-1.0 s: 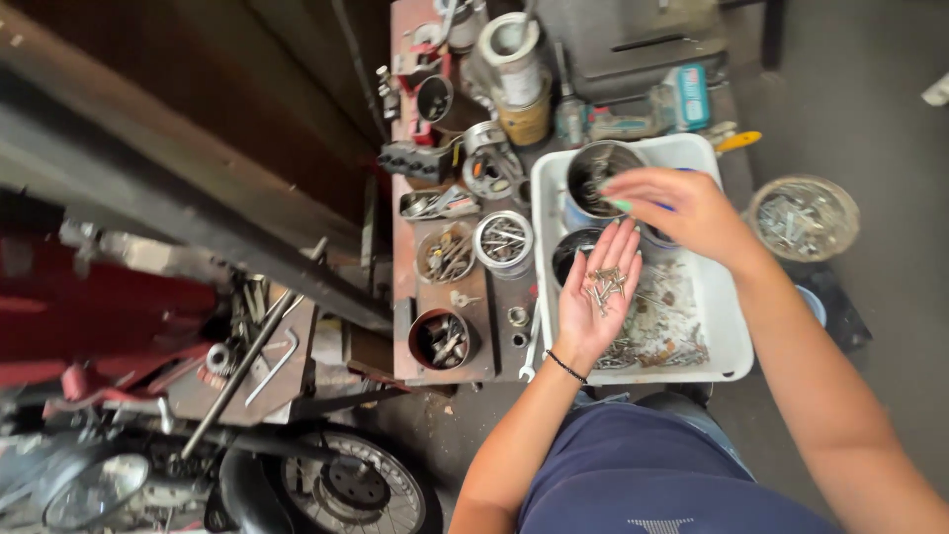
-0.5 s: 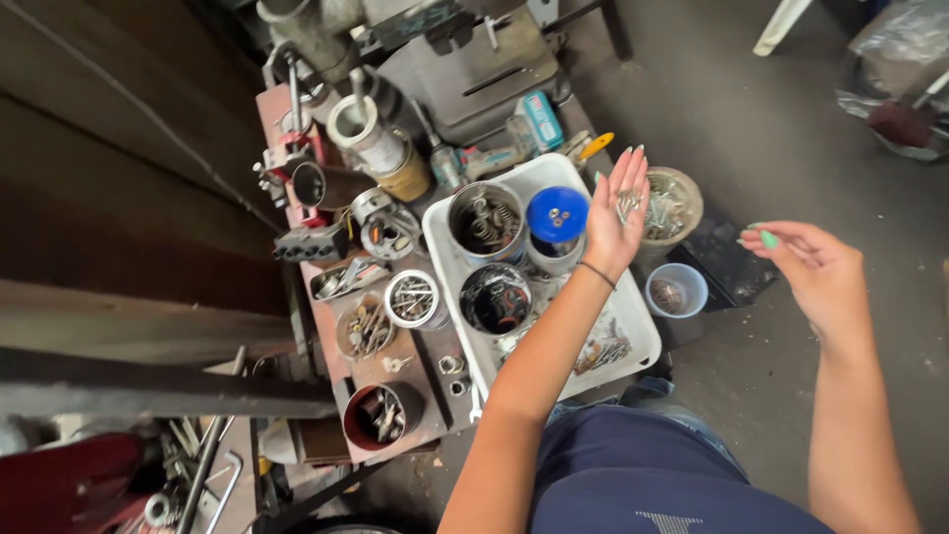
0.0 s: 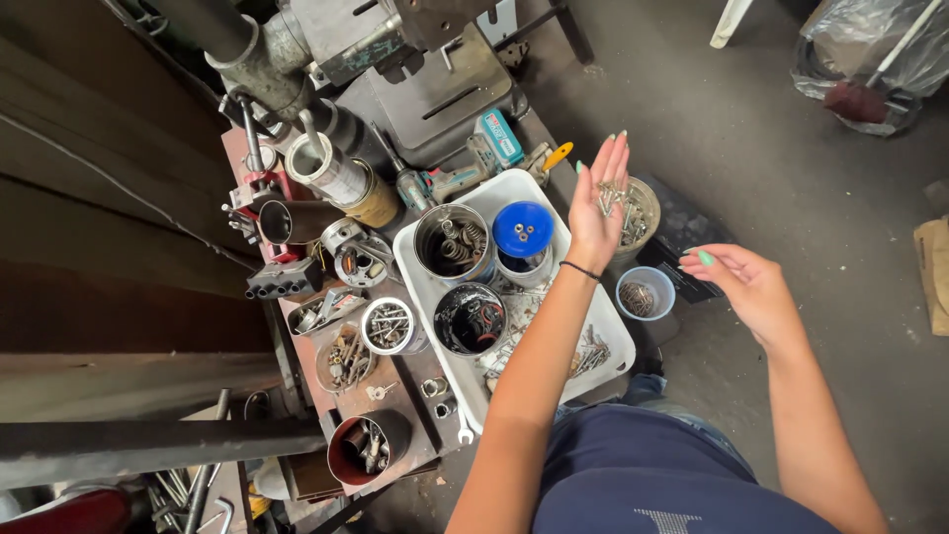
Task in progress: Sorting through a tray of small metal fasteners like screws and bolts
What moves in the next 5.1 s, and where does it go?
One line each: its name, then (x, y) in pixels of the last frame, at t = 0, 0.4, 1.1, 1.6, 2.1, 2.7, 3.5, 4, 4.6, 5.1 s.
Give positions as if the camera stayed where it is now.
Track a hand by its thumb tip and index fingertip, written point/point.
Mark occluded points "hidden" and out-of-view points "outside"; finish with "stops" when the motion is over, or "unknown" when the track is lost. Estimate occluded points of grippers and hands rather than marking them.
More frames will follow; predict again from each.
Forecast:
handful of long silver screws: hidden hidden (531, 375) (528, 381) (525, 381) (538, 364) (559, 333) (538, 333) hidden hidden
left hand: (582, 164)/(611, 139) (602, 167)/(619, 151) (518, 360)/(522, 347) (516, 374)/(508, 366) (518, 370)/(514, 361) (516, 328)/(541, 333) (544, 306)/(559, 301) (532, 290)/(550, 281) (513, 320)/(495, 315) (527, 295)/(536, 289)
right hand: (705, 259)/(691, 252) (691, 261)/(679, 256) (525, 354)/(515, 353) (518, 404)/(510, 376) (501, 403)/(527, 396) (541, 333)/(532, 326) (528, 323)/(520, 315) (517, 323)/(508, 314) (506, 334)/(493, 321) (505, 354)/(500, 350)

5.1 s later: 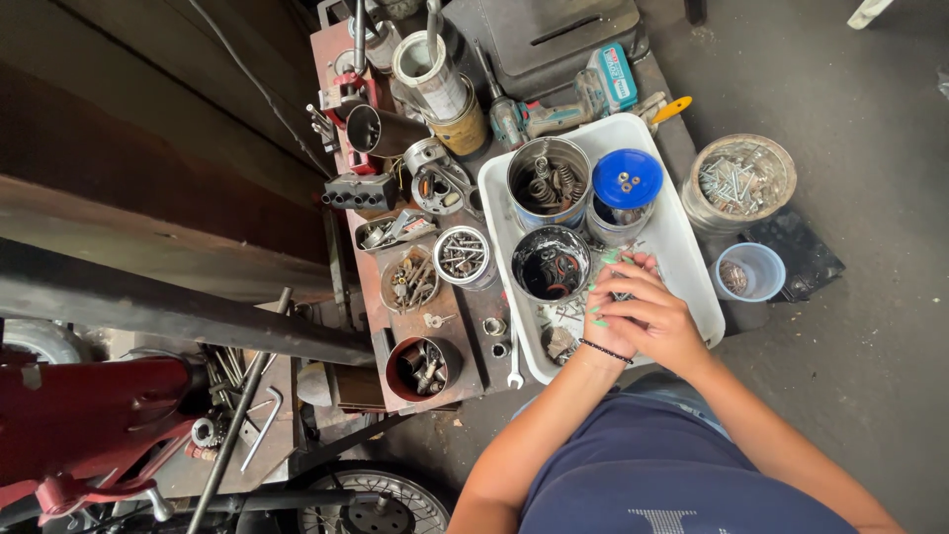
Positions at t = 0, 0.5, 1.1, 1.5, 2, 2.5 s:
handful of long silver screws: hidden (591, 308) (570, 315) (552, 309) (597, 289) (624, 299)
left hand: (620, 263)/(632, 258) (574, 268)/(582, 268) (548, 286)/(558, 289) (531, 281)/(541, 268) (585, 258)/(598, 244) (614, 264)/(627, 257)
right hand: (603, 315)/(600, 310) (556, 280)/(551, 273) (395, 266)/(393, 265) (406, 253)/(391, 244) (622, 298)/(609, 280) (735, 225)/(735, 211)

